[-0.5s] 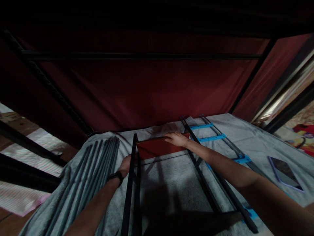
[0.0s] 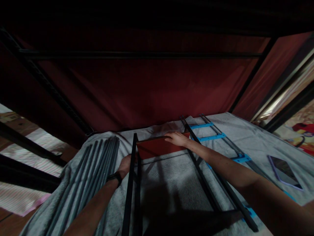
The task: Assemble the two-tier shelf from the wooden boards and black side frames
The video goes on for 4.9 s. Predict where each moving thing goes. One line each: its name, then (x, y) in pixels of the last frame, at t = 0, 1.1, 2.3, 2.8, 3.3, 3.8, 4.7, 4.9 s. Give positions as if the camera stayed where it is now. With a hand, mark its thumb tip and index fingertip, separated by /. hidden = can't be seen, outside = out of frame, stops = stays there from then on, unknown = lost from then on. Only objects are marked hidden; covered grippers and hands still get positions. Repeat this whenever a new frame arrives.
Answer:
small silver screw: hidden hidden hidden (125, 157) (131, 147) stops

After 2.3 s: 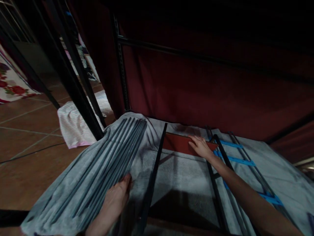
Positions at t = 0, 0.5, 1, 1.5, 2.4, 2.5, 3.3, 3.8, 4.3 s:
small silver screw: hidden (155, 137) (161, 132) stops

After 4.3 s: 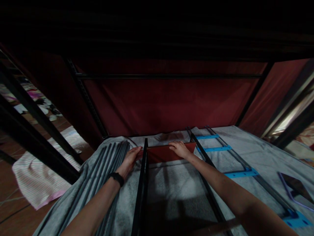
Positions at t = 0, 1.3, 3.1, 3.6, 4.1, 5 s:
right hand: (170, 147)/(168, 146) (170, 147)/(168, 145) (182, 149)/(177, 142) stops

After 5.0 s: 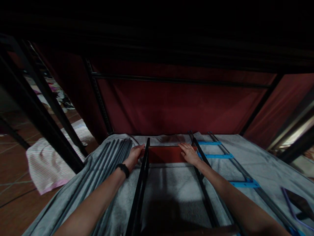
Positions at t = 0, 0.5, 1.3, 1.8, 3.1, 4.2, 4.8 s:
small silver screw: hidden hidden hidden hidden (208, 146) (201, 144) (201, 144)
right hand: (183, 153)/(178, 145) (187, 153)/(183, 144) (233, 178)/(228, 167) (227, 174)/(219, 166) (211, 144)/(210, 147) (199, 144)/(199, 146) (200, 146)/(200, 146)

